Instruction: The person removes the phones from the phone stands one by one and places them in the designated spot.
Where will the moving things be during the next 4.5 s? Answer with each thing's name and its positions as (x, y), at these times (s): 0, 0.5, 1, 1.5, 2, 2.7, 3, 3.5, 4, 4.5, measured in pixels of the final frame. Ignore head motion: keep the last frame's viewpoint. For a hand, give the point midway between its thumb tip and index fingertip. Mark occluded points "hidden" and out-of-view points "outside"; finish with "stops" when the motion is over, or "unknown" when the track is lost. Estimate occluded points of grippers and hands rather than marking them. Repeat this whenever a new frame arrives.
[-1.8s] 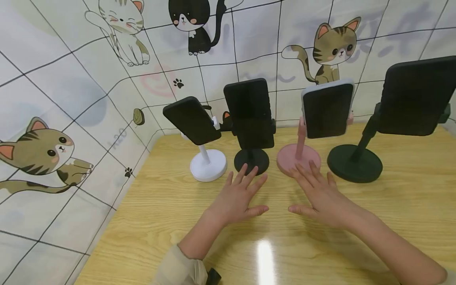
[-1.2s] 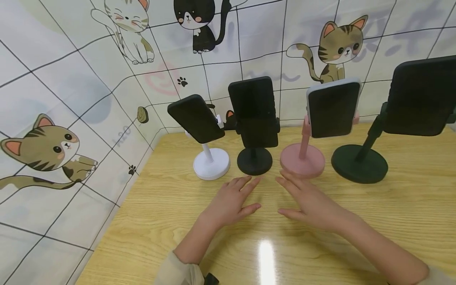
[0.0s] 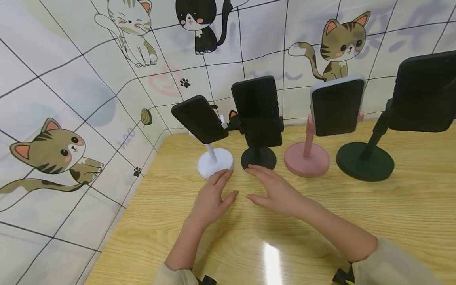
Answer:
dark phone with rounded corners: (200, 120) (200, 120) (200, 120) (200, 120) (200, 120) (200, 120) (199, 121) (199, 126) (197, 130) (198, 139)
left hand: (238, 181) (230, 175) (221, 168) (209, 161) (201, 149) (199, 131) (200, 132) (199, 138) (198, 141) (200, 147)
right hand: (249, 184) (237, 174) (233, 163) (228, 148) (223, 131) (223, 120) (222, 124) (223, 124) (222, 127) (223, 136)

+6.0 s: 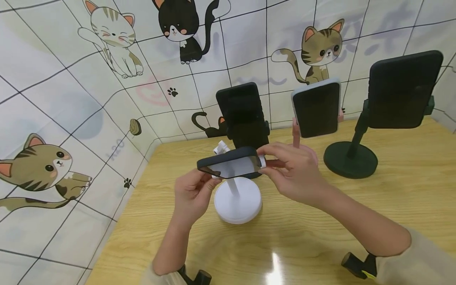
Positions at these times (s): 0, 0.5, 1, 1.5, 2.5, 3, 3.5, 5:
white phone stand: (234, 189) (260, 192) (284, 196) (291, 200) (291, 203) (291, 201) (291, 200) (284, 201)
dark phone with rounded corners: (229, 163) (272, 167) (312, 171) (328, 176) (326, 178) stops
left hand: (226, 176) (258, 177) (287, 182) (298, 186) (296, 187) (296, 177) (312, 176) (312, 182)
right hand: (262, 163) (298, 165) (334, 175) (345, 180) (343, 181) unknown

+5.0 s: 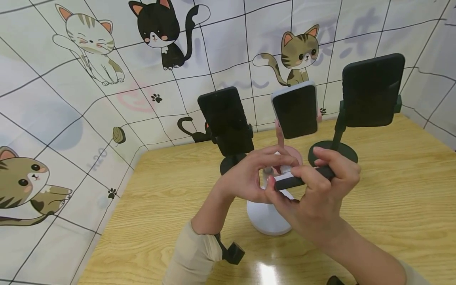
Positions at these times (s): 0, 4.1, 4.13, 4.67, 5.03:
white phone stand: (267, 202) (273, 194) (273, 194) (253, 195) (222, 194)
dark phone with rounded corners: (302, 178) (336, 204) (337, 204) (331, 210) (330, 215)
left hand: (293, 181) (286, 165) (286, 165) (258, 168) (215, 165)
right hand: (291, 176) (327, 196) (327, 196) (316, 186) (311, 185)

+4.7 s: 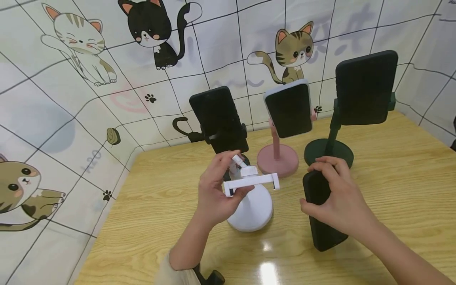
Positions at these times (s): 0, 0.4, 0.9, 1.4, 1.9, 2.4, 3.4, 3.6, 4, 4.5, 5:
white phone stand: (245, 197) (212, 201) (175, 185) (168, 170) (173, 166) (174, 167) (174, 167) (174, 167) (173, 167) (174, 167) (169, 166)
dark phone with rounded corners: (325, 211) (324, 216) (318, 216) (316, 218) (313, 218) stops
left hand: (250, 169) (207, 167) (168, 151) (164, 138) (170, 135) (172, 132) (173, 133) (174, 132) (173, 132) (169, 134) (168, 136)
right hand: (310, 187) (305, 185) (300, 186) (299, 189) (298, 190) (298, 191) (300, 194) (299, 195) (300, 195) (299, 195) (296, 194)

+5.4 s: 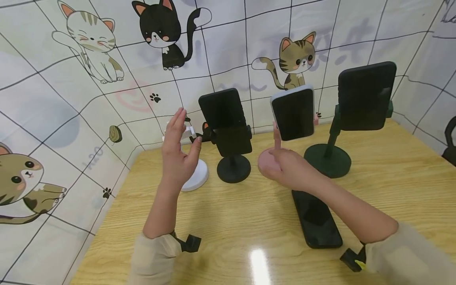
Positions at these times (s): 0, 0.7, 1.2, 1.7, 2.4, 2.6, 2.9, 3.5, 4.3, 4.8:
black phone stand: (233, 162) (234, 163) (234, 164) (233, 166) (237, 179) (246, 187) (255, 196) (261, 206) (260, 206) (255, 207)
black phone in rugged case: (226, 123) (226, 123) (228, 127) (229, 132) (241, 139) (250, 143) (263, 149) (272, 160) stops
left hand: (195, 126) (220, 134) (221, 139) (224, 145) (232, 156) (241, 161) (252, 169) (262, 180) (260, 181) (265, 171)
right hand: (270, 159) (249, 129) (250, 136) (254, 140) (266, 148) (277, 154) (290, 162) (300, 174) (297, 170) (271, 168)

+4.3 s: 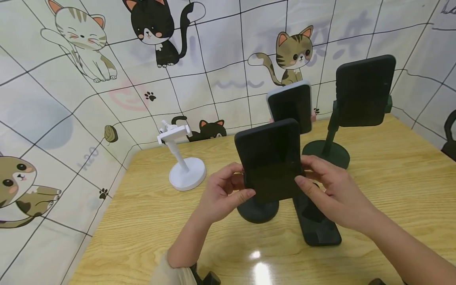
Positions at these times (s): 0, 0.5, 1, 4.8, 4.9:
black phone stand: (258, 206) (253, 207) (251, 206) (255, 194) (255, 194)
left hand: (257, 181) (261, 171) (263, 178) (271, 175) (271, 175)
right hand: (294, 170) (267, 168) (246, 153) unknown

